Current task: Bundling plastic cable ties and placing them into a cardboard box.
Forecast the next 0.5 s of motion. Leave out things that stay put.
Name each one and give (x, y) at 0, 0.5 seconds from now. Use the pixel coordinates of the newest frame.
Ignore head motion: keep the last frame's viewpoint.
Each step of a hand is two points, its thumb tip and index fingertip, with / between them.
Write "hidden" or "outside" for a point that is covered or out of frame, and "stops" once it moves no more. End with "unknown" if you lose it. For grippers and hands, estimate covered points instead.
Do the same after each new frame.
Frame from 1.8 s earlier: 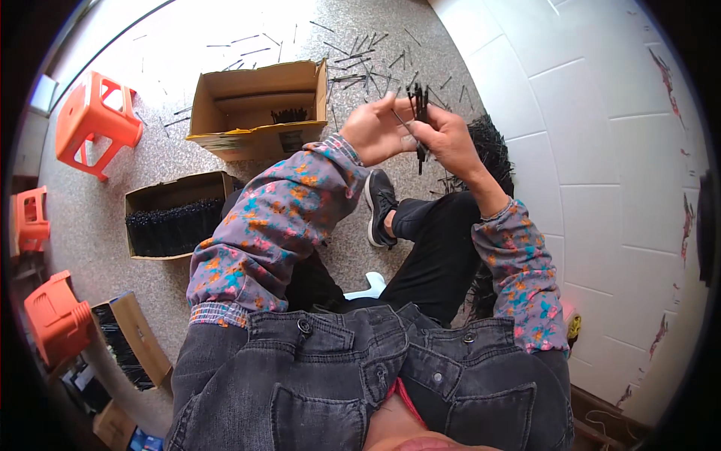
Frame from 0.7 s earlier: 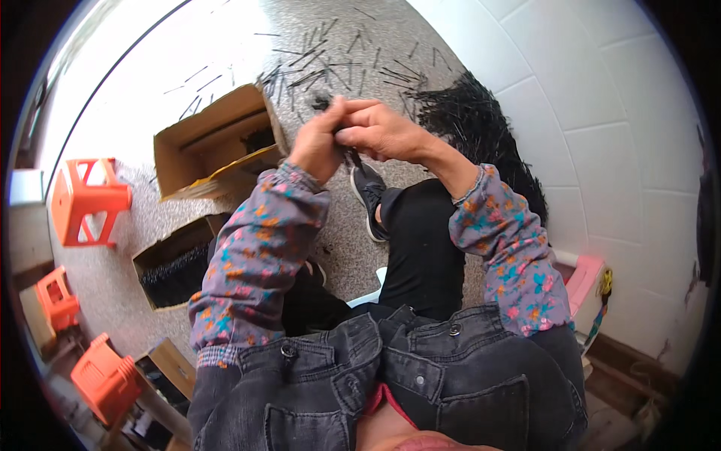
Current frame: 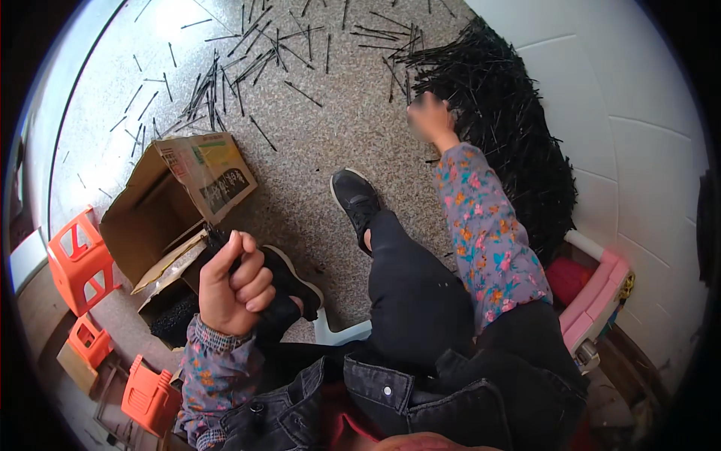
right hand: (411, 110)/(428, 95) (403, 122)/(409, 118)

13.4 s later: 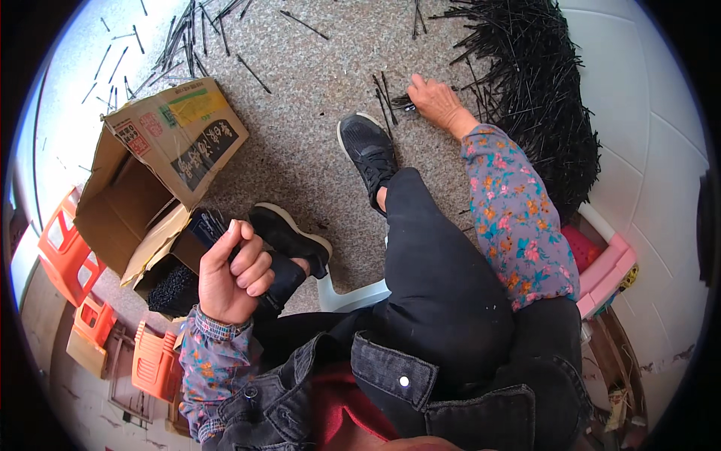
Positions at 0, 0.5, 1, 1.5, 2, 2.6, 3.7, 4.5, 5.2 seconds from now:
bundle of black cable ties: hidden (235, 254) (245, 268) (258, 237) (250, 268) (220, 331) (280, 355) (192, 300) (190, 339)
handful of black cable ties: (408, 103) (387, 97) (402, 94) (273, 88) (258, 251) (203, 311) hidden hidden hidden
right hand: (420, 95)/(421, 94) (380, 104)/(397, 101) (397, 91)/(407, 91) (177, 18)/(199, 75) (190, 214)/(227, 241) (155, 312)/(202, 294) (174, 375)/(197, 305) (207, 322)/(236, 311) (232, 360)/(268, 367)

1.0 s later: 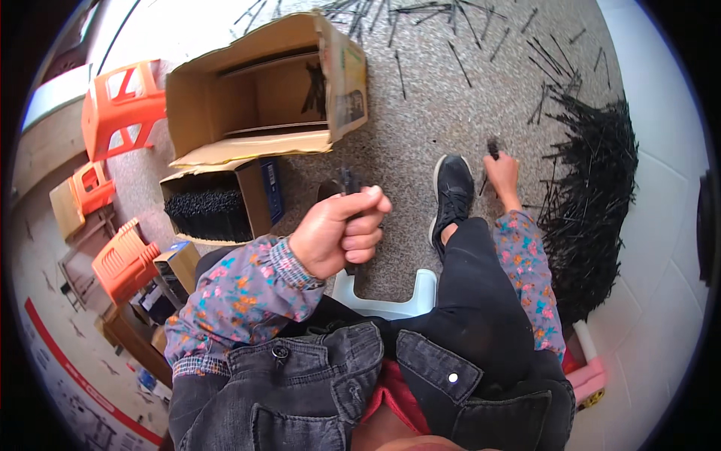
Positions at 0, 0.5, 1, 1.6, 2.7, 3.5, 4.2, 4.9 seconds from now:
bundle of black cable ties: (350, 220) (390, 203) (379, 228) (340, 266) (366, 312) (327, 222) (321, 249) (164, 153)
handful of black cable ties: (493, 160) (569, 138) (442, 204) (397, 218) hidden hidden hidden hidden
left hand: (373, 188)/(380, 207) (409, 158)/(439, 179) (404, 181)/(449, 215) (374, 253)/(421, 251) (418, 287)/(439, 286) (331, 169)/(371, 139) (324, 278)/(379, 227) (199, 115)/(216, 105)
right hand: (492, 156)/(497, 159) (566, 75)/(546, 99) (425, 142)/(423, 181) (378, 186)/(382, 206) (319, 264)/(333, 218) (323, 240)/(336, 249) (328, 289)/(365, 310) (326, 283)/(342, 238)

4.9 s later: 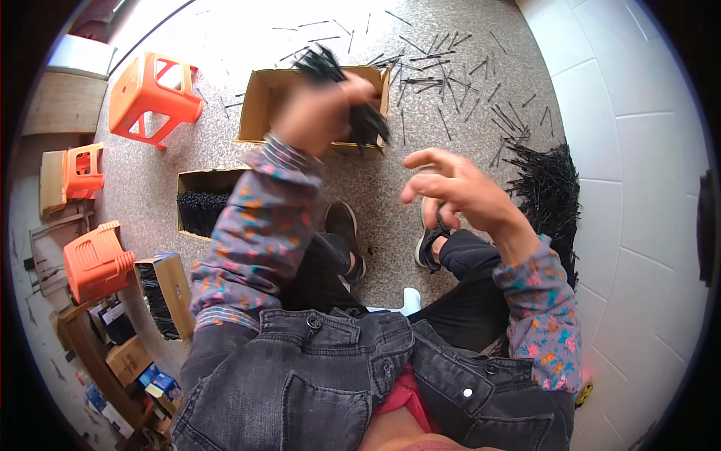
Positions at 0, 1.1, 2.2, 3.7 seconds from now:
bundle of black cable ties: (341, 95) (315, 130) (330, 132) (331, 122)
left hand: (367, 88)/(363, 91) (325, 137)/(316, 138) (329, 130)/(328, 114) (326, 98)/(341, 71)
right hand: (417, 182)/(410, 178) (452, 207)/(448, 195) (446, 211)/(440, 197) (434, 216)/(432, 200)

